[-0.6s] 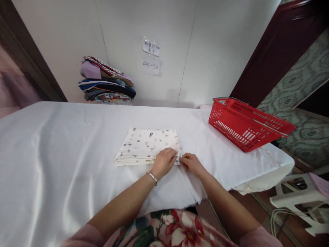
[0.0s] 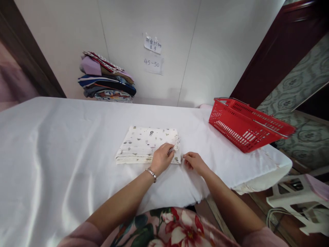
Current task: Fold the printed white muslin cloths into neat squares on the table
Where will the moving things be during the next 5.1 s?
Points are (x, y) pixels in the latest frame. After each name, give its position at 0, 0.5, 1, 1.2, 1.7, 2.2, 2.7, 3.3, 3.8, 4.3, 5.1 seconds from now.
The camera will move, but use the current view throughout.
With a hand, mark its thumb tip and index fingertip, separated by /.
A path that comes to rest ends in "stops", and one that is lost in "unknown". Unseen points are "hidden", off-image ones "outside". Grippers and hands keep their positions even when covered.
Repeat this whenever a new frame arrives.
left hand: (173, 151)/(175, 148) (173, 152)/(176, 149) (175, 155)/(179, 154) (177, 158)/(180, 152) (173, 153)/(177, 148) (173, 154)/(178, 149) (173, 154)/(178, 151) (176, 159)/(180, 153) (172, 152)/(177, 146) (173, 153)/(178, 147) (176, 158)/(180, 155)
right hand: (182, 156)/(184, 160) (177, 159)/(180, 166) (182, 155)/(183, 159) (182, 153)/(183, 157) (182, 159)/(183, 162) (176, 157)/(177, 161) (179, 157)/(182, 161) (181, 157)/(183, 159) (182, 157)/(184, 159) (179, 157)/(182, 160) (183, 153)/(183, 148)

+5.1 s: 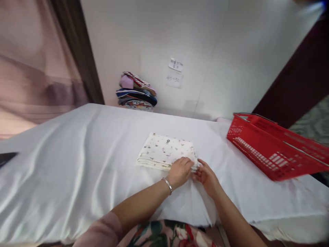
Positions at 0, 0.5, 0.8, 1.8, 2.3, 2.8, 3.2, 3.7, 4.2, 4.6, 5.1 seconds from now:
folded white printed muslin cloth: (169, 152) (169, 154) (172, 156) (169, 154) (171, 150) (172, 117) (165, 130) (165, 136) (164, 139) stops
left hand: (190, 169)/(194, 166) (190, 174)/(192, 169) (165, 166)/(168, 164) (135, 164)/(149, 157) (139, 167)/(152, 157) (148, 105)/(154, 100) (148, 134)/(153, 133) (150, 146)/(152, 140) (160, 137)/(157, 132) stops
right hand: (198, 165)/(197, 160) (192, 167)/(195, 161) (193, 170)/(195, 163) (195, 162)/(199, 156) (196, 152)/(196, 148) (195, 112)/(195, 107) (185, 133)/(185, 130) (187, 143)/(186, 139) (170, 134)/(173, 129) (178, 128)/(177, 127) (180, 128)/(181, 130)

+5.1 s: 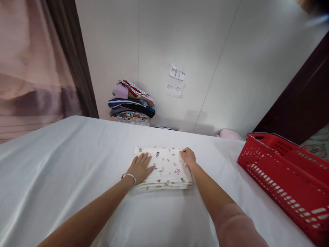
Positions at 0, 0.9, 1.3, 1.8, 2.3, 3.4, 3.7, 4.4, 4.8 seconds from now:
left hand: (154, 166)/(151, 157) (151, 152)/(148, 147) (152, 153)/(148, 148) (152, 153)/(148, 148) (151, 153)/(148, 148) (152, 154)/(148, 148) (148, 154)/(144, 148) (190, 184)/(187, 176) (190, 178)/(187, 177)
right hand: (181, 151)/(182, 153) (180, 147)/(182, 151) (182, 149)/(183, 153) (185, 160)/(188, 164) (186, 161)/(188, 165) (184, 157)/(185, 161) (190, 163)/(189, 167) (192, 175)/(191, 176) (192, 179)/(191, 178)

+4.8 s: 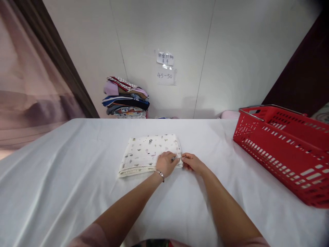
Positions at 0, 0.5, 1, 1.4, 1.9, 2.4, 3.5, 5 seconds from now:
right hand: (181, 159)/(181, 159) (181, 163)/(182, 163) (181, 163)/(184, 164) (182, 162)/(183, 163) (184, 160)/(185, 162) (183, 164)/(185, 165) (183, 159)/(184, 161) (183, 158)/(184, 161)

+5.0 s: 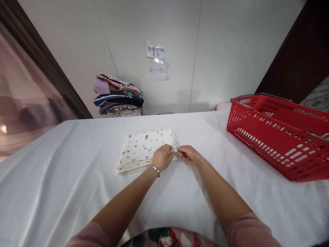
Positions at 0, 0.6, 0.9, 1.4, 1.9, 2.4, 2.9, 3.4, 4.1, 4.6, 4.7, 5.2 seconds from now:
folded white printed muslin cloth: (148, 148) (147, 148) (147, 149) (147, 149) (147, 149) (148, 149) (149, 150) (150, 151) (149, 151) (148, 155) stops
left hand: (172, 153)/(172, 150) (171, 153)/(173, 151) (171, 155)/(173, 151) (167, 146)/(170, 142) (169, 150)/(172, 146) (169, 152)/(172, 149) (173, 157)/(174, 151) (160, 158)/(164, 150) (115, 171)/(126, 162) (111, 173)/(123, 166) (116, 162)/(124, 157) (141, 151)/(137, 144)
right hand: (178, 150)/(179, 153) (175, 156)/(179, 157) (176, 152)/(178, 154) (177, 151)/(180, 156) (176, 155)/(178, 156) (175, 152)/(177, 148) (173, 148)/(175, 145) (173, 152)/(178, 145) (173, 154)/(177, 146) (175, 157)/(180, 148) (176, 158)/(180, 148) (155, 144)/(159, 134)

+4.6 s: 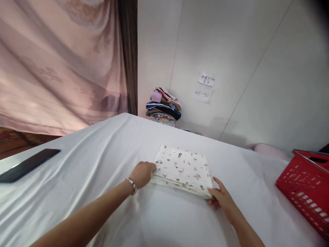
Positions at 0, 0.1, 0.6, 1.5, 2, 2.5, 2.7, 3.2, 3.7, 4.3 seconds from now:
left hand: (149, 171)/(158, 170) (156, 163)/(161, 162) (174, 162)/(171, 153) (173, 157)/(171, 151) (168, 179)/(169, 176) (166, 177)/(168, 178) (165, 175)/(168, 174) (167, 178)/(170, 178) (167, 176)/(170, 177) (167, 179)/(167, 181)
right hand: (210, 188)/(214, 179) (210, 189)/(214, 179) (189, 161)/(194, 153) (193, 165)/(195, 159) (189, 185)/(185, 181) (190, 186)/(186, 184) (190, 183)/(187, 184) (188, 185)/(183, 182) (186, 184)/(182, 184) (187, 189)/(182, 182)

